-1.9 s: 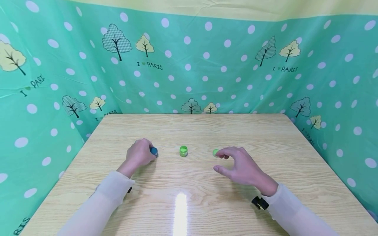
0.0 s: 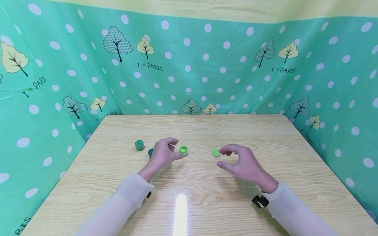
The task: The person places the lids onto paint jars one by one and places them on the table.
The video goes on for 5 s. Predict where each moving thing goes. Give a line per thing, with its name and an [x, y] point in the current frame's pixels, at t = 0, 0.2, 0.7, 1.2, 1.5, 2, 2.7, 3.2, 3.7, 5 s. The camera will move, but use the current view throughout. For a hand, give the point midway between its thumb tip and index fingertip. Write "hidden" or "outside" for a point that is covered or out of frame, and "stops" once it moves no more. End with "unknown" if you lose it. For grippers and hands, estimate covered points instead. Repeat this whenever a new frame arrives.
light green paint jar: [184, 151] [184, 151] [184, 151] [184, 151] [183, 151] [184, 151] [184, 152] [185, 153] [186, 157] [187, 160]
left hand: [178, 149] [179, 149] [180, 150] [182, 152] [182, 154] [183, 154] [182, 155] [184, 156] [184, 161] [186, 164]
right hand: [216, 159] [216, 159] [217, 159] [218, 158] [217, 158] [216, 159] [218, 154] [218, 151] [217, 152] [214, 154]

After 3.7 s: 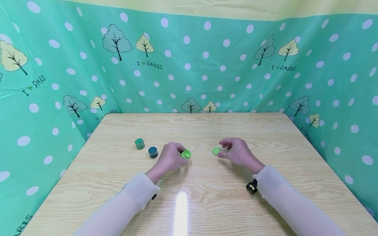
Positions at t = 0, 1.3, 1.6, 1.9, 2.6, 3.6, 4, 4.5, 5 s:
light green paint jar: [185, 155] [187, 158] [187, 158] [187, 159] [187, 159] [189, 162] stops
light green jar lid: [216, 151] [216, 151] [216, 151] [215, 150] [215, 150] [210, 155] [208, 156] [206, 157] [203, 157]
left hand: [184, 159] [186, 163] [186, 162] [186, 163] [186, 163] [188, 165] stops
right hand: [217, 150] [213, 152] [214, 152] [212, 151] [213, 151] [207, 158] [205, 160] [202, 161] [199, 161]

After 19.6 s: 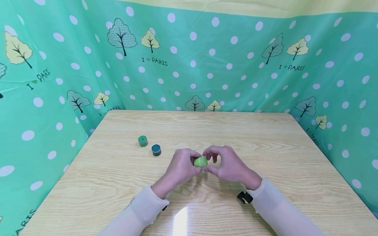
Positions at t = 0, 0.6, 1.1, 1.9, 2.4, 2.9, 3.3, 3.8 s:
light green paint jar: [199, 163] [199, 162] [199, 163] [199, 163] [199, 162] [199, 161] [197, 160] [192, 157]
light green jar lid: [204, 161] [203, 161] [203, 161] [204, 161] [203, 161] [203, 160] [200, 158] [194, 155]
left hand: [201, 166] [201, 166] [201, 166] [202, 166] [201, 166] [201, 165] [198, 163] [192, 160]

